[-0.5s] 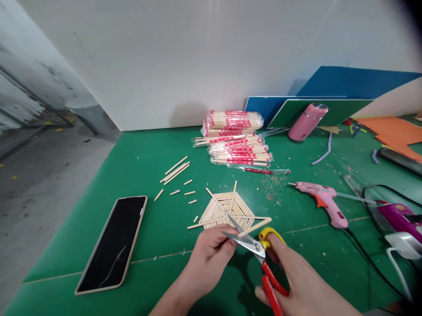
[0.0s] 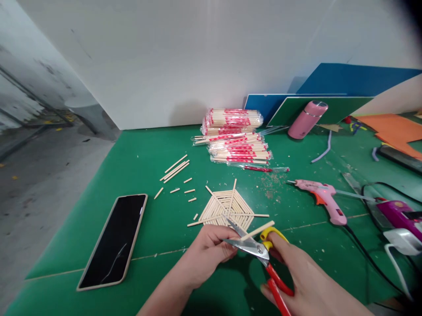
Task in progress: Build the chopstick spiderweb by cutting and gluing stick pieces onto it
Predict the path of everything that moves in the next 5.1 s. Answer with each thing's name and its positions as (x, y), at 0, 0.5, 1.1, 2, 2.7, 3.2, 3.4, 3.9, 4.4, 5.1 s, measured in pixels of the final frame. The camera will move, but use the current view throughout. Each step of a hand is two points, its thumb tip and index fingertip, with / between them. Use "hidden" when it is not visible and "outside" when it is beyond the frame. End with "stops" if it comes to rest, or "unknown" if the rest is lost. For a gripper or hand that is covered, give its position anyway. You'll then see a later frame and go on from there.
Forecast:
red and yellow scissors: (265, 257) (262, 249) (263, 252) (262, 251) (260, 247) (262, 249) (261, 245) (265, 253) (263, 249) (261, 247)
wooden chopstick piece: (255, 232) (252, 223) (253, 225) (252, 225) (251, 221) (251, 222) (250, 218) (253, 226) (253, 223) (251, 221)
left hand: (244, 244)/(245, 259) (237, 234)/(245, 241) (244, 236)/(245, 252) (243, 239)/(246, 249) (239, 233)/(243, 245) (241, 236)/(242, 245) (242, 231)/(245, 236) (244, 241)/(242, 248) (243, 237)/(243, 244) (241, 233)/(242, 240)
right hand: (268, 285)/(263, 257) (262, 279)/(260, 247) (264, 283)/(261, 252) (264, 285)/(261, 255) (259, 274)/(258, 248) (270, 274)/(262, 257) (262, 269)/(260, 246) (269, 279)/(264, 256) (265, 279)/(266, 255) (262, 276)/(263, 251)

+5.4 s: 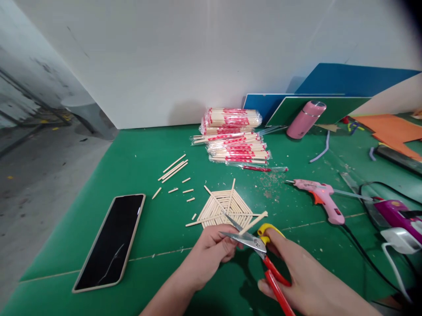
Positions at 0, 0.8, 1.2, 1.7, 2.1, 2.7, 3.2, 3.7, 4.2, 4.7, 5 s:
red and yellow scissors: (262, 250) (285, 225) (280, 197) stops
wooden chopstick piece: (251, 224) (204, 189) (222, 194) (243, 236) (242, 244) (241, 243) (241, 237) (273, 196) (256, 200) (241, 211) (234, 233)
wooden chopstick offcut: hidden hidden hidden hidden hidden hidden hidden (181, 203) (179, 208) (176, 210) (176, 210)
left hand: (240, 238)/(242, 247) (200, 204)/(207, 209) (215, 213)/(220, 213) (239, 247)/(243, 253) (234, 249)/(238, 254) (233, 248)/(237, 256) (237, 244)/(240, 252) (183, 204)/(184, 202) (172, 211)/(178, 198) (142, 215)/(147, 201) (201, 235)/(205, 224)
right hand: (266, 285)/(265, 258) (280, 241)/(284, 220) (285, 213)/(293, 194) (253, 247)/(241, 240) (252, 247)/(243, 253) (251, 247)/(241, 249) (250, 243)/(245, 252) (280, 203)/(270, 196) (262, 209)/(251, 202) (250, 218)/(241, 211) (238, 235)/(239, 235)

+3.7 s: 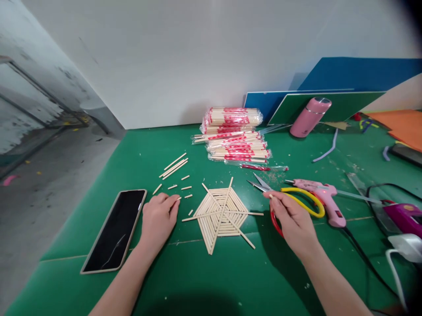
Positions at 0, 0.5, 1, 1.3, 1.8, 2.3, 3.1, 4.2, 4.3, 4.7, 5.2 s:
wooden chopstick piece: (267, 195) (248, 199) (233, 209) (226, 230) (229, 245) (229, 240) (227, 238) (230, 236) stops
wooden chopstick offcut: (179, 199) (176, 204) (173, 206) stops
left hand: (180, 200)/(182, 198) (170, 206)/(176, 194) (140, 208)/(145, 195) (192, 230)/(196, 220) (219, 245)/(224, 248) (217, 241)/(220, 242) (217, 251)/(223, 251) (217, 254)/(225, 248) (218, 253)/(225, 248) (219, 252)/(226, 244) (221, 246)/(227, 244)
right hand: (273, 202)/(265, 196) (254, 207)/(244, 200) (241, 216)/(233, 209) (230, 232)/(231, 232) (235, 247)/(233, 248) (237, 242)/(235, 238) (240, 240)/(238, 241) (243, 237)/(243, 236) (243, 237)/(244, 237) (248, 239)/(245, 234) (250, 237)/(249, 243)

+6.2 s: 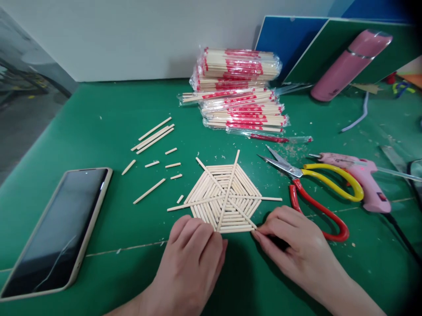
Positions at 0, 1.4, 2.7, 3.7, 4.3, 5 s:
pink hot glue gun: (358, 169) (358, 169) hidden (299, 233) (294, 234) (294, 232)
wooden chopstick piece: (236, 230) (239, 231) (243, 240) (239, 260) stops
left hand: (220, 241)/(221, 247) (228, 251)/(235, 234) (229, 244)/(233, 247) (223, 273)/(223, 276) (224, 272)/(224, 275) (224, 272)/(225, 272)

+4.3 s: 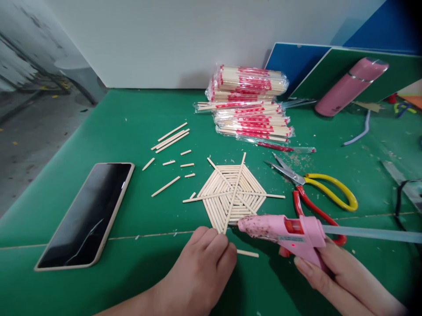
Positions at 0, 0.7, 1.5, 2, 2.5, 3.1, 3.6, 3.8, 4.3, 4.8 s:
pink hot glue gun: (297, 234) (296, 232) (296, 234) (299, 234) (303, 234) (310, 235) (314, 236) (318, 236) (327, 236) (310, 235)
right hand: (292, 261)/(281, 251) (292, 260)/(283, 248) (295, 262)/(285, 249) (295, 264)/(289, 252) (300, 262)/(291, 251) (306, 267)/(299, 258) (313, 269)/(303, 260) (318, 272)/(307, 263) (326, 270)/(316, 265) (309, 267)/(306, 268)

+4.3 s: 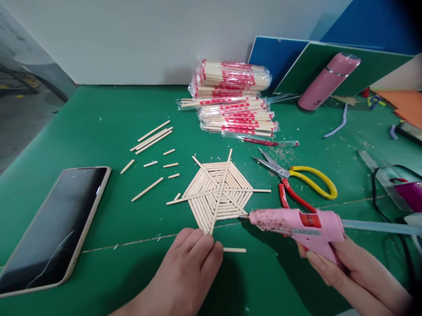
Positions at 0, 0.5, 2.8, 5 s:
pink hot glue gun: (310, 226) (294, 227) hidden (314, 226)
right hand: (310, 259)/(301, 255) (293, 259)/(291, 259) unknown

